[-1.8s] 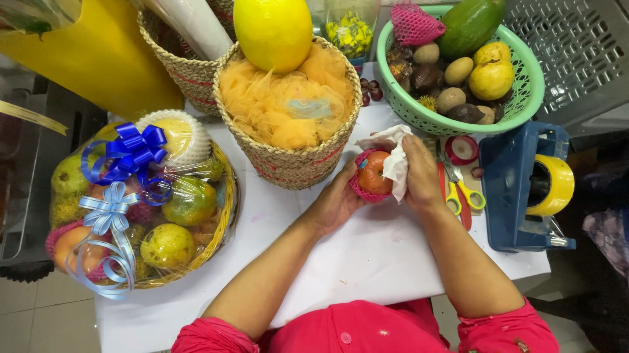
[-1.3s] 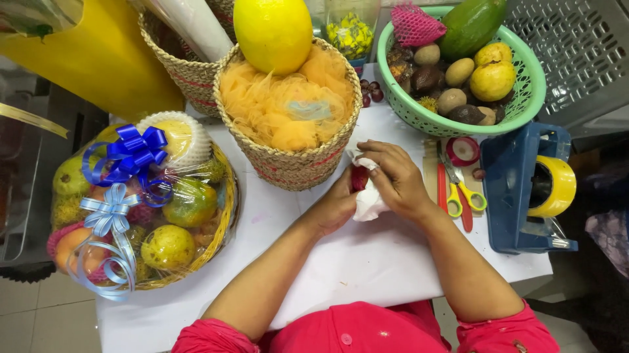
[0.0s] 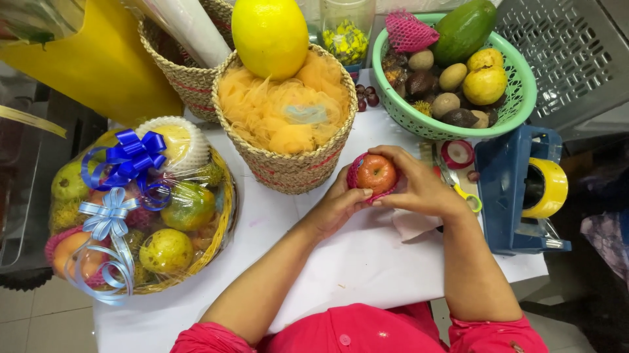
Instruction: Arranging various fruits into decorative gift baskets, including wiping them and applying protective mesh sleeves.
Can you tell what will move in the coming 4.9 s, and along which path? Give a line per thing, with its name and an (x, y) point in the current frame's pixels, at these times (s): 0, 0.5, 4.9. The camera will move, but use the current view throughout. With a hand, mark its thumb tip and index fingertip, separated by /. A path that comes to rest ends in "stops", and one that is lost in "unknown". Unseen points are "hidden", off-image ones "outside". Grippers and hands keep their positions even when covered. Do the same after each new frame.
red apple in pink mesh sleeve: (374, 176) (386, 157) (378, 155)
right hand: (377, 204)/(373, 151) (383, 181)/(388, 133) (374, 175)/(383, 133)

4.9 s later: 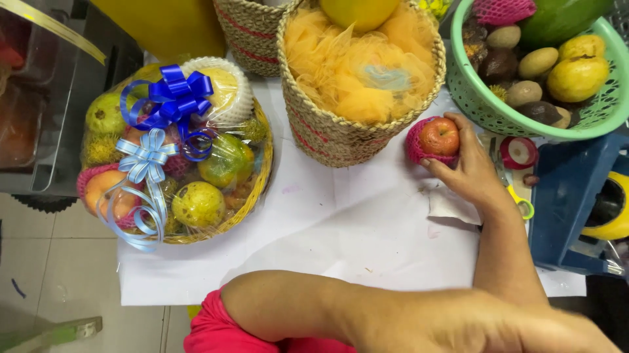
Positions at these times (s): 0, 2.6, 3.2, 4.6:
red apple in pink mesh sleeve: (434, 140) (434, 140) (433, 141) (428, 160)
right hand: (426, 162)/(445, 116) (429, 164)/(452, 111) (421, 167)/(445, 115) (429, 200)/(443, 128)

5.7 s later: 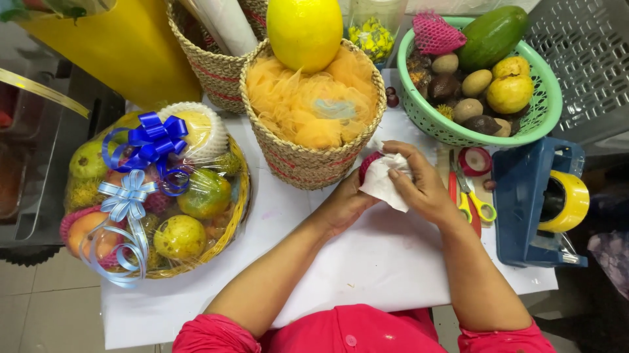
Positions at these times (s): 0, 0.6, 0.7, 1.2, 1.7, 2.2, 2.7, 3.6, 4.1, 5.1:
red apple in pink mesh sleeve: (371, 169) (389, 174) (391, 175) (387, 178) (388, 184) (371, 179) (389, 185) (388, 175) stops
white tissue: (386, 179) (411, 153) (419, 150) (402, 157) (398, 159) (388, 175) (396, 168) (412, 150) (401, 155) (420, 158)
left hand: (392, 188)/(389, 157) (391, 179)/(391, 159) (386, 175)/(392, 159) (386, 178)/(393, 165) (389, 191)/(387, 163) (388, 185)/(388, 164) (395, 193)/(392, 164) (383, 175)/(385, 159) (382, 175)/(385, 162) (380, 185)/(392, 166)
right hand: (391, 170)/(387, 149) (417, 147)/(408, 136) (423, 144)/(411, 135) (411, 150)/(400, 143) (404, 149)/(392, 144) (382, 171)/(384, 157) (405, 154)/(390, 151) (419, 144)/(415, 142) (406, 171)/(403, 143) (440, 59)/(438, 46)

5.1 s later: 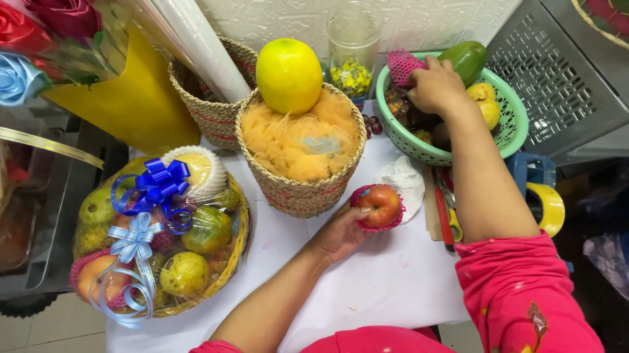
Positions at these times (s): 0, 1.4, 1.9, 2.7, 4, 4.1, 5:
empty pink foam mesh sleeve: (403, 68) (417, 89) (417, 89) (433, 60) (407, 59) (408, 59) (431, 64)
dark brown salak fruit: (395, 94) (395, 94) (395, 94) (395, 94) (401, 81) (401, 81) (413, 70)
right hand: (414, 93)/(411, 82) (402, 183)/(399, 174) (406, 186)/(402, 175) (438, 81)/(432, 63) (401, 94)/(397, 75) (404, 97)/(403, 74) (411, 84)/(425, 68)

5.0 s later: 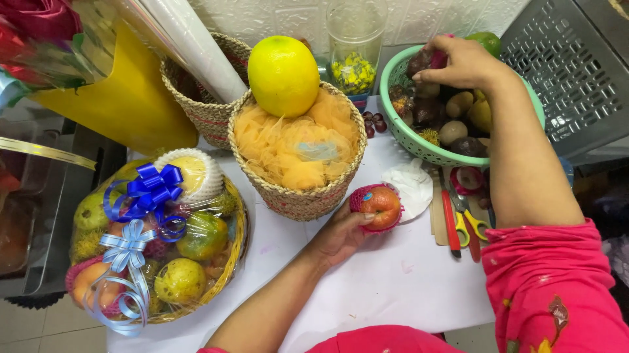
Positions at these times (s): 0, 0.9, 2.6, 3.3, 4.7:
empty pink foam mesh sleeve: (439, 57) (417, 76) stops
dark brown salak fruit: (420, 65) (407, 212) hidden hidden hidden
right hand: (417, 80)/(433, 61) (405, 231)/(406, 191) outside (419, 108)/(417, 90) (442, 81)/(435, 59)

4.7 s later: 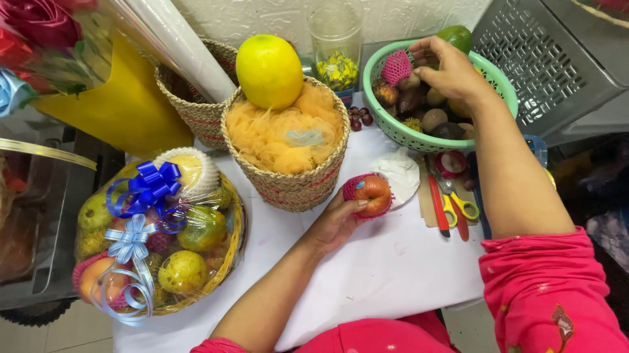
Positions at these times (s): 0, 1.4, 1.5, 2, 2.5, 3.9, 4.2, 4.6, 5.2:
red apple in pink mesh sleeve: (369, 195) (362, 187) (362, 187) (363, 186) (355, 197) (368, 192) (366, 189) (372, 196) (372, 191)
white tissue: (399, 175) (391, 186) (390, 187) (394, 167) (361, 189) (384, 170) (395, 161) (401, 199) (401, 199)
left hand: (368, 204)/(376, 179) (356, 189)/(359, 172) (356, 190)/(360, 170) (366, 196)/(362, 170) (373, 209)/(365, 177) (371, 204)/(365, 173) (373, 206)/(365, 171) (374, 220)/(368, 170) (372, 207)/(363, 173)
right hand: (418, 72)/(410, 52) (391, 179)/(381, 163) (391, 187)/(379, 166) (400, 169)/(398, 159) (367, 187)/(357, 181) (393, 164)/(383, 160) (396, 162)/(392, 151) (389, 172)/(379, 169) (398, 172)/(388, 167)

